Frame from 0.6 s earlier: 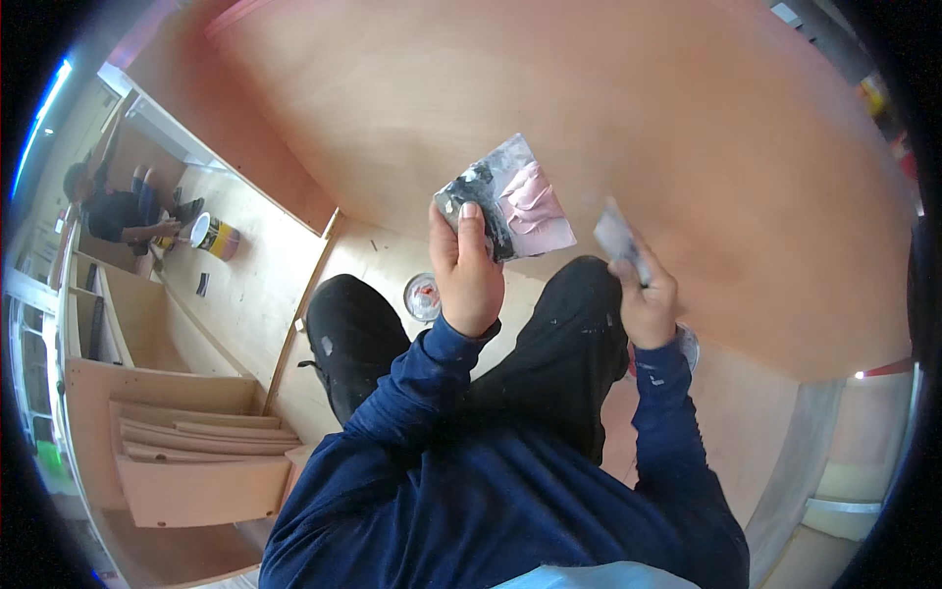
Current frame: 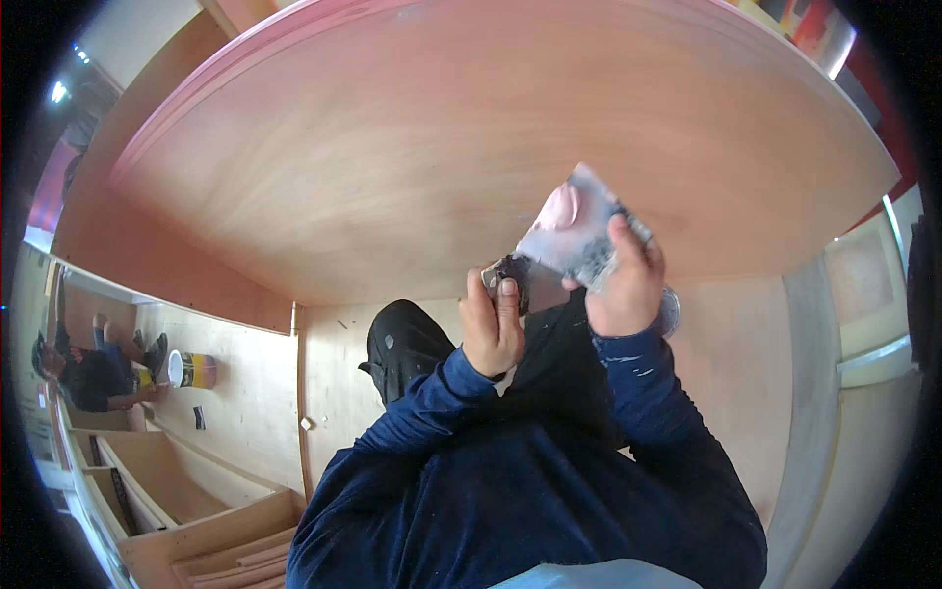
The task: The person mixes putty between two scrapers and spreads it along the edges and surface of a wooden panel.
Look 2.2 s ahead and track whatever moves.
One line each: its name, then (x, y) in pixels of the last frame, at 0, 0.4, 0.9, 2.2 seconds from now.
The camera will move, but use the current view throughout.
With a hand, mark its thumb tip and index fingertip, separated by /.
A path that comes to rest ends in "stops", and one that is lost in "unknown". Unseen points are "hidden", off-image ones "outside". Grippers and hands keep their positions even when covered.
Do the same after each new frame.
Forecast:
metal scraper with dark stains and pink putty: (523, 283) (487, 243) (488, 237) (416, 238)
gray metal scraper: (583, 228) (528, 247) (585, 198) (557, 258)
left hand: (501, 275)/(499, 266) (469, 251)/(472, 232) (459, 253)/(460, 235) (385, 248)/(394, 226)
right hand: (604, 228)/(603, 215) (544, 280)/(530, 248) (594, 236)/(610, 195) (593, 239)/(558, 226)

